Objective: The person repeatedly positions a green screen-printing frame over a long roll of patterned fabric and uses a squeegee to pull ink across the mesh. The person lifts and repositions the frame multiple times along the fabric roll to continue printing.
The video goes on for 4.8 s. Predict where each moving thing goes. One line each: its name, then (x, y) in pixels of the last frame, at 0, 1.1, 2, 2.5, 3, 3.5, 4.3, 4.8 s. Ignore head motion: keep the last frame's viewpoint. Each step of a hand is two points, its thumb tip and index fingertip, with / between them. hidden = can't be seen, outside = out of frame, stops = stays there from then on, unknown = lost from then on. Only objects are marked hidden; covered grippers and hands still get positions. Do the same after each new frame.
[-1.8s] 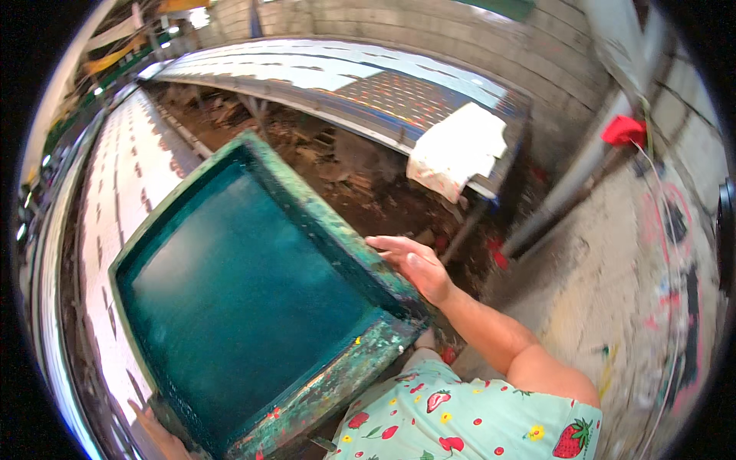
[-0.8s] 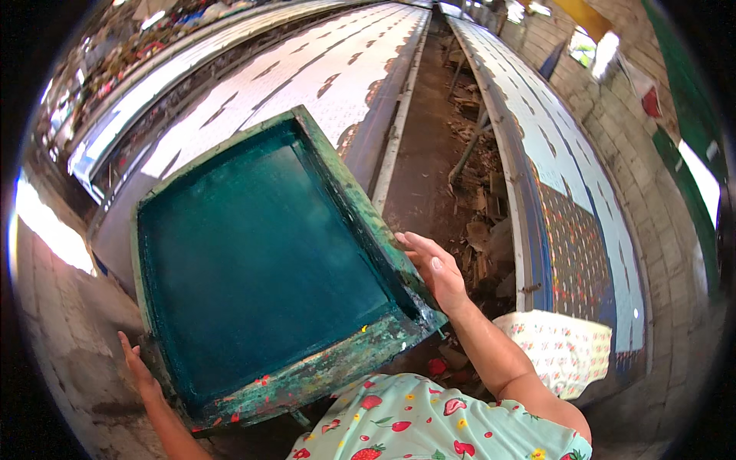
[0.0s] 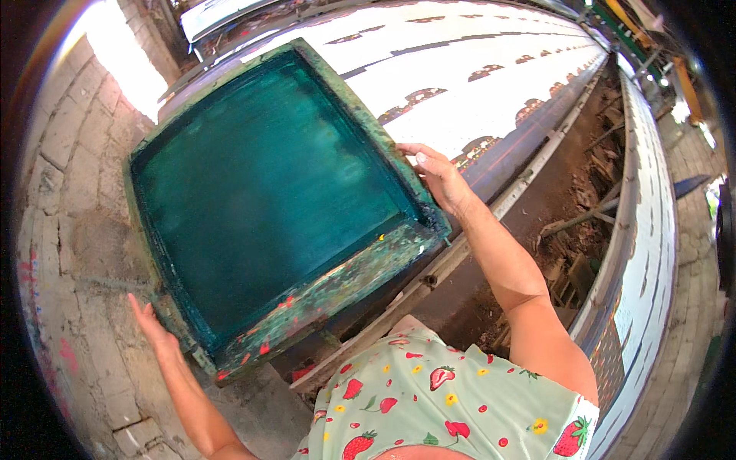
green screen-printing frame: (274, 205) (316, 181) (323, 191) stops
paint-stained squeegee: (328, 293) (396, 262) (344, 233) (366, 250) (387, 258) (322, 177) (282, 130) (268, 113)
left hand: (128, 296)/(141, 298) (191, 279)/(196, 286) (211, 256)/(237, 271) (216, 255)/(230, 263) (218, 257)/(224, 258) (215, 270)/(217, 273) (218, 279)/(212, 286) (218, 282)/(214, 289)
right hand: (417, 156)/(397, 148) (447, 164)/(443, 141) (388, 217)/(370, 215) (405, 228)/(388, 227) (423, 249)/(393, 241) (345, 169)/(322, 166) (292, 123)/(277, 124) (284, 106)/(266, 105)

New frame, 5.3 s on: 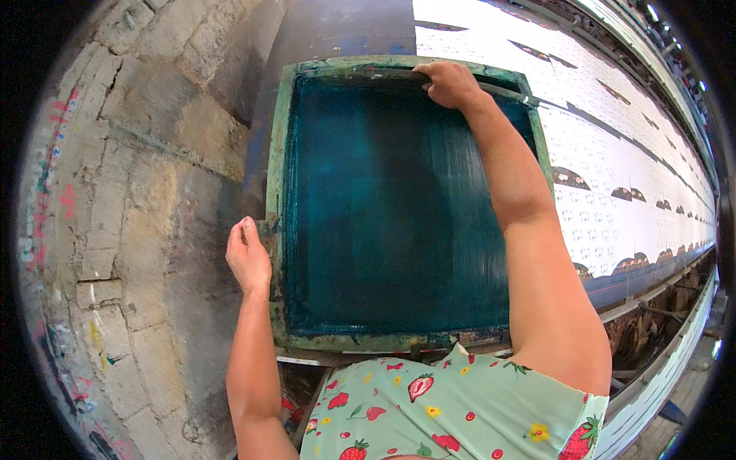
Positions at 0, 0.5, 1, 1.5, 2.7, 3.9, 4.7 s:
green screen-printing frame: (405, 198) (405, 198) (405, 198) (416, 198) (452, 198) (626, 208) (621, 206)
paint-stained squeegee: (420, 77) (422, 209) (417, 304) (435, 332) (452, 324) (643, 288) (644, 284)
left hand: (246, 218)/(248, 219) (259, 198)/(269, 212) (263, 187)/(272, 208) (242, 196)/(244, 211) (225, 201)/(225, 222) (572, 195)/(556, 199) (588, 207)/(567, 205)
right hand: (432, 84)/(413, 70) (445, 216)/(429, 199) (436, 317)/(424, 303) (476, 333)/(478, 317) (600, 258)/(576, 224) (676, 246)/(667, 233) (662, 258)/(666, 246)

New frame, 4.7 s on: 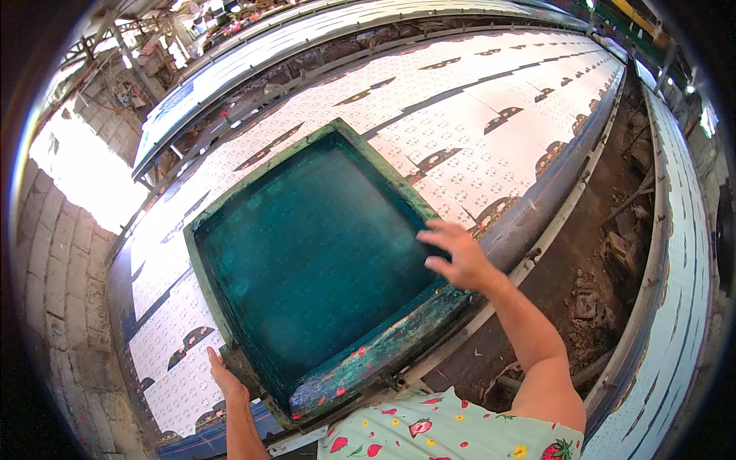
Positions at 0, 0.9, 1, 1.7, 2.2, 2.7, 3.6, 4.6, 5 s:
paint-stained squeegee: (379, 351) (371, 356) (370, 356) (308, 275) (273, 200) (269, 195) (315, 271) (390, 340) (395, 335)
left hand: (207, 350)/(223, 345) (229, 333)/(245, 340) (229, 333)/(244, 338) (226, 341)/(237, 341) (223, 351)/(231, 353) (224, 355)/(229, 357) (223, 339)/(239, 352) (217, 341)/(224, 354) (216, 348)/(220, 359)
right hand: (427, 265)/(419, 241) (399, 345)/(376, 343) (399, 347)/(375, 344) (323, 271)/(304, 271) (283, 198)/(267, 198) (280, 188)/(266, 189) (327, 270)/(311, 270) (402, 376)/(388, 361) (438, 237)/(428, 210)

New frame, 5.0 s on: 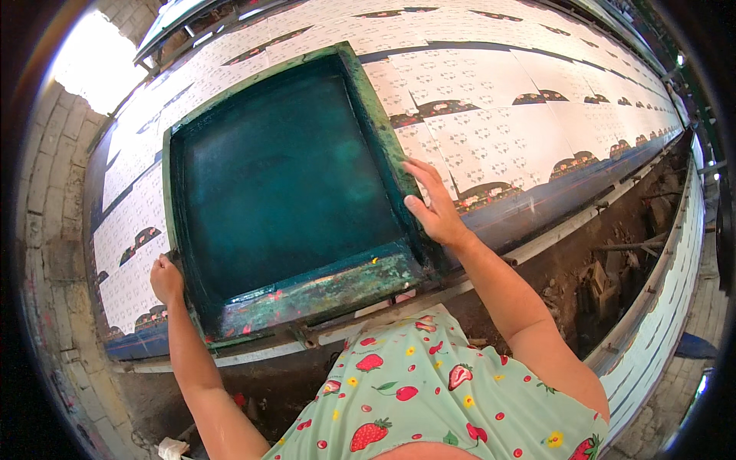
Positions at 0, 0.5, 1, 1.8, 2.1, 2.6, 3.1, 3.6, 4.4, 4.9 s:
green screen-printing frame: (290, 190) (295, 186) (333, 169) (524, 111) (537, 112) (545, 114) (537, 122) stops
paint-stained squeegee: (320, 292) (315, 293) (378, 265) (592, 176) (601, 174) (603, 172) (578, 187) (576, 177) (557, 116) (522, 50)
left hand: (160, 252)/(164, 262) (160, 247)/(175, 269) (161, 230)/(184, 242) (414, 130)/(423, 140) (451, 131)/(456, 139) (474, 131)/(474, 136) (467, 131)/(465, 142) (483, 119)/(461, 128) (479, 128)/(459, 132) (473, 140)/(454, 144)
right hand: (406, 200)/(405, 165) (447, 169)/(433, 159) (490, 131)/(465, 117) (608, 118)/(591, 111) (616, 122)/(598, 115) (611, 127)/(601, 117) (597, 190)/(592, 180) (591, 177)/(582, 170) (555, 119)/(548, 110) (510, 54)/(500, 48)

